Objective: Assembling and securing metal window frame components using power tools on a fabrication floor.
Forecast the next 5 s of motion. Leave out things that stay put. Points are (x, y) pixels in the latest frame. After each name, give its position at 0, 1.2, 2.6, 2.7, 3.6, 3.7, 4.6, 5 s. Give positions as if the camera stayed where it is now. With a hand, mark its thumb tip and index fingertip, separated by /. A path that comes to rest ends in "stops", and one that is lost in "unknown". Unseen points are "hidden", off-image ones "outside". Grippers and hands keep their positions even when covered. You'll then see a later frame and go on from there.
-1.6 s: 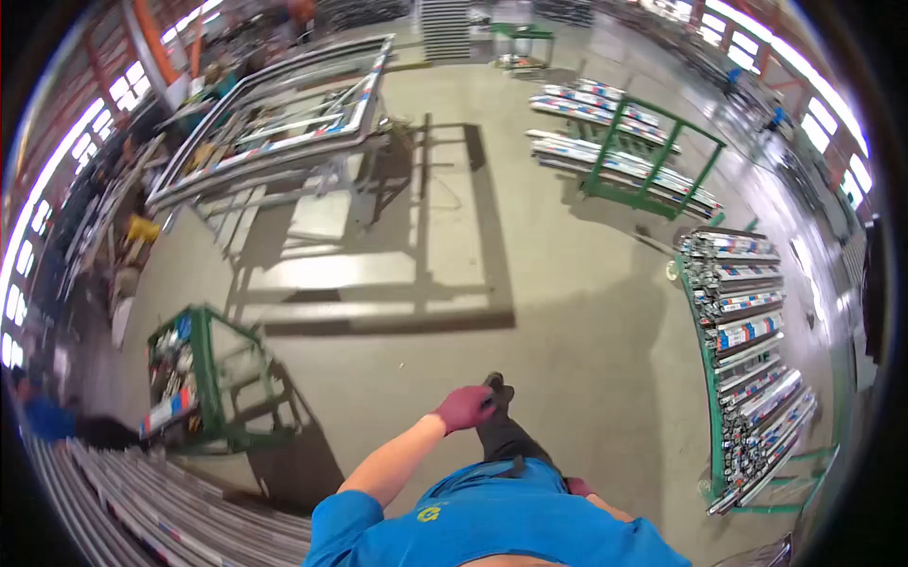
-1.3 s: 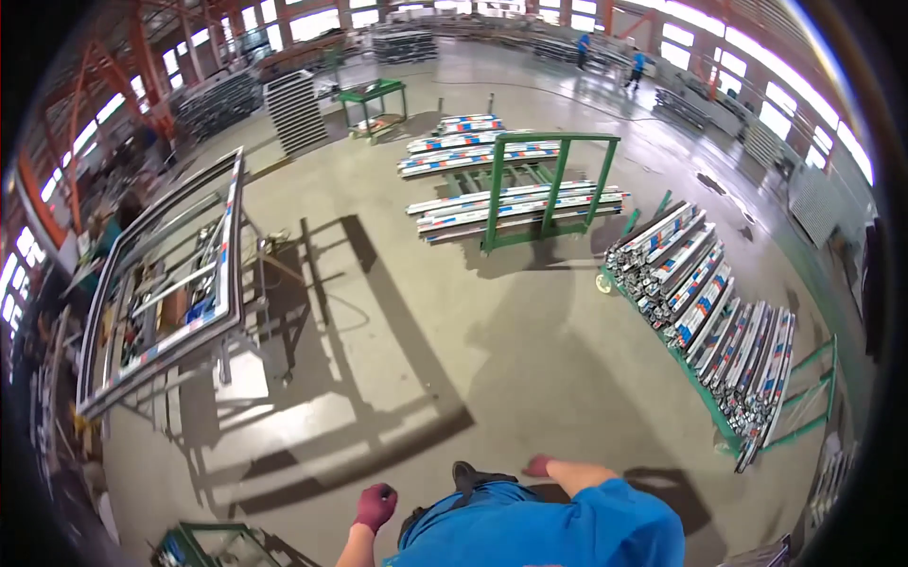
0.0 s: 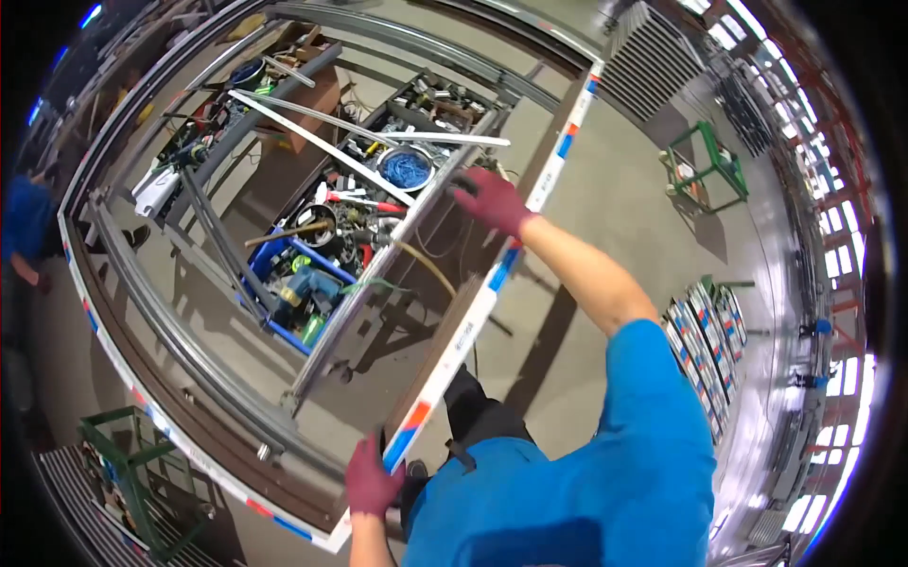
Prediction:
short white profile strip: (390, 136) (365, 418) (419, 388) (415, 381) (420, 386) (421, 389) (443, 370) (443, 370)
wooden-handled hammer: (288, 232) (288, 232) (288, 232) (288, 232) (280, 234) (280, 223) (417, 279) (504, 247)
small metal connector block: hidden hidden hidden hidden hidden hidden (377, 298) (382, 353)
left hand: (401, 461)/(375, 430) (418, 436)/(366, 412) (437, 431)/(395, 410) (441, 436)/(399, 418) (438, 444)/(409, 433) (438, 439)/(408, 431) (386, 294)/(362, 278) (389, 351)/(363, 343)
right hand: (462, 201)/(463, 181) (447, 301)/(431, 289) (426, 341)/(403, 322) (392, 277)/(386, 264) (311, 241)/(300, 225) (310, 235)/(302, 219) (406, 289)/(363, 290) (482, 258)/(457, 254)

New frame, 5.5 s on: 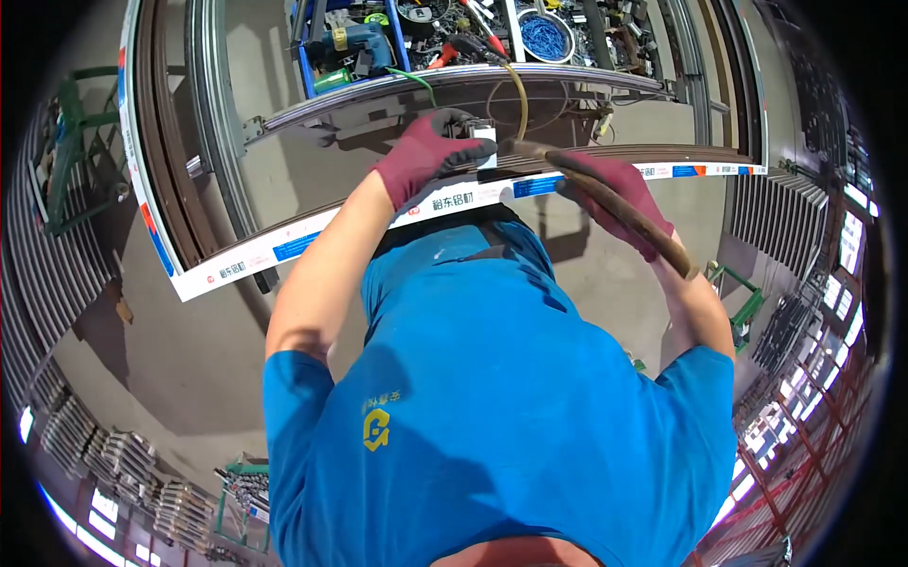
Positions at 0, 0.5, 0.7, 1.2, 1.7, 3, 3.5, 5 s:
short white profile strip: (416, 210) (416, 210) (416, 210) (416, 210) (416, 210) (416, 210) (416, 210) (383, 224)
wooden-handled hammer: (602, 194) (622, 174) (603, 118) (524, 89) (512, 91) (510, 89) (493, 106) (517, 42)
small metal connector block: (481, 145) (475, 164) (474, 165) (479, 171) (482, 178) (480, 174) (480, 145) hidden
left hand: (481, 143)/(473, 125) (485, 173)/(467, 154) (484, 176)/(465, 158) (480, 184)/(461, 170) (482, 189)/(465, 170) (483, 190)/(470, 169) (484, 155)/(468, 148) (358, 192)/(324, 173)
right hand: (563, 191)/(551, 160) (606, 157)/(584, 133) (597, 138)/(574, 106) (536, 109)/(526, 102) (535, 106)/(522, 98) (527, 110)/(527, 110) (502, 157)/(501, 118) (406, 72)/(410, 60)

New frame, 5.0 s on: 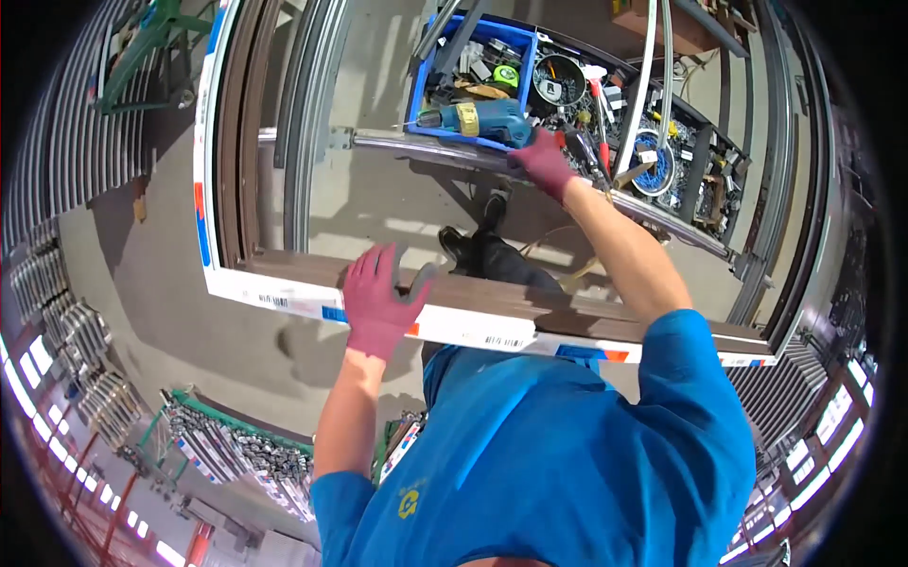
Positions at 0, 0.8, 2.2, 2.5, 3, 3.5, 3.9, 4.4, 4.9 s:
short white profile strip: (436, 323) (463, 338) (472, 326) stops
blue power drill with yellow tape: (484, 120) (563, 233) (573, 235) (574, 238) (580, 236) (581, 228) (579, 225) (578, 222) (584, 218)
left hand: (425, 280)/(400, 248) (501, 274)/(481, 219) (454, 321)/(426, 306) (450, 319)/(427, 306) (447, 322)/(423, 305) (458, 327)/(423, 310) stops
right hand: (513, 154)/(521, 140) (625, 251)/(580, 184) (589, 213)/(567, 205) (588, 232)/(563, 223) (604, 230)/(572, 226) (611, 227)/(574, 220) (603, 211)/(577, 204) (599, 207)/(562, 195) (614, 230)/(579, 221)

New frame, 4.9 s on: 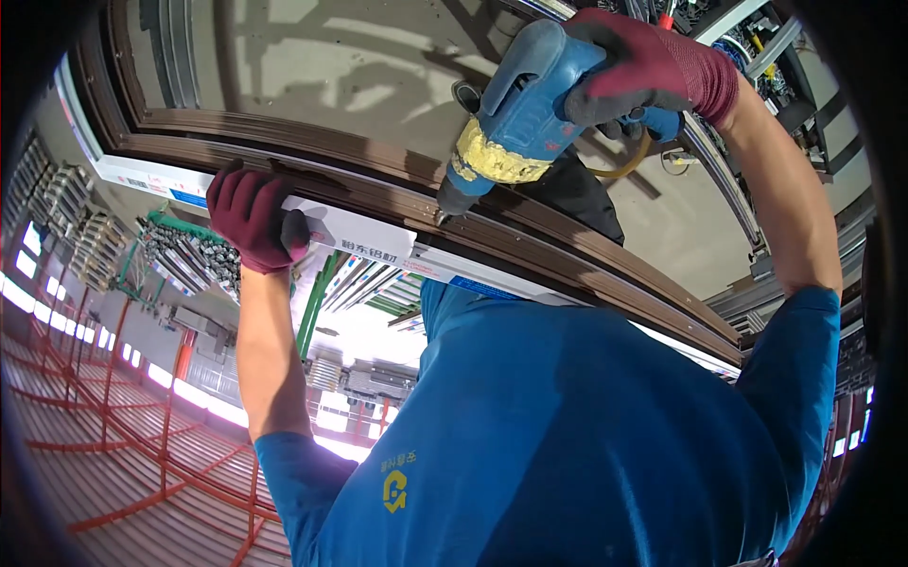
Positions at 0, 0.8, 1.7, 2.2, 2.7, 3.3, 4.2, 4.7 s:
short white profile strip: (318, 223) (314, 219) (260, 256) (313, 361) hidden hidden hidden hidden
blue power drill with yellow tape: (525, 113) (565, 54) outside hidden hidden hidden hidden hidden
long brown aluminum profile with white film: hidden hidden hidden hidden (378, 325) (395, 306) (409, 324) (413, 362)
left hand: (305, 224)/(283, 176) (300, 228)/(276, 180) (339, 191)/(303, 166) (383, 159)/(328, 134) (456, 306)/(457, 301) (534, 227)/(537, 216) (470, 306)/(484, 296) (427, 391)/(448, 387)
right hand: (615, 146)/(552, 100) (643, 46)/(601, 20) outside outside (320, 276)/(307, 265) (429, 271)/(420, 257) (428, 329)/(429, 321) (427, 372)/(431, 369)

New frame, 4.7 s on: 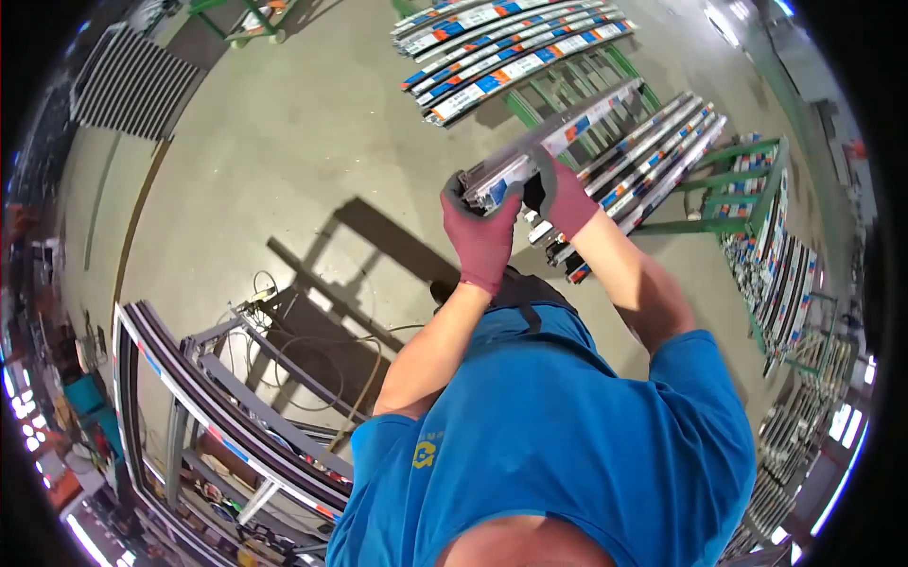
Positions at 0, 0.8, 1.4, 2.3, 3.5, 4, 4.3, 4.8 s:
long brown aluminum profile with white film: (567, 133) (539, 226) (500, 317) (360, 517) (366, 544) (377, 560) outside outside
left hand: (516, 188)/(466, 170) (440, 380)/(400, 384) (459, 501)/(432, 503) (577, 491)/(566, 505) (537, 485)/(544, 488) (531, 497)/(537, 501) (522, 507)/(527, 512) (501, 536)/(506, 534)
right hand: (530, 146)/(520, 150) (545, 182)/(528, 190) (472, 300)/(464, 306) (417, 531)/(411, 525) (393, 549)/(384, 537) (396, 560)/(393, 548) (398, 564)/(396, 556) outside

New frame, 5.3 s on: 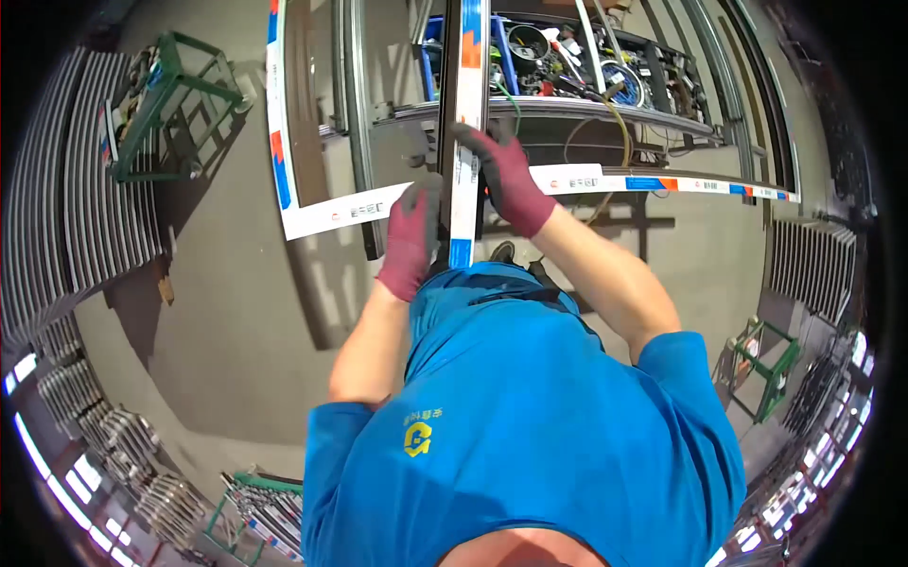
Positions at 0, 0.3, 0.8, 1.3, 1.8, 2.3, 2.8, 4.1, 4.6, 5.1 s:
long brown aluminum profile with white film: (467, 64) (510, 41) (514, 20) (526, 27) (528, 36) (548, 62) (544, 49) (555, 33) (563, 28) (563, 28)
left hand: (446, 202)/(443, 192) (491, 212)/(489, 211) (519, 192)/(514, 169) (563, 146)/(556, 160) (568, 149)/(556, 157) (584, 155)/(568, 158) (590, 148)/(569, 158) (590, 150)/(584, 146) (580, 144)/(563, 111) (579, 105)/(562, 107)
right hand: (461, 133)/(454, 134) (520, 98)/(506, 102) (552, 64)/(537, 85) (566, 184)/(556, 181) (602, 251)/(619, 235) (574, 222)/(583, 207) (612, 197)/(616, 181) (594, 291)/(581, 295) (606, 274)/(595, 274) (607, 253)/(602, 255)

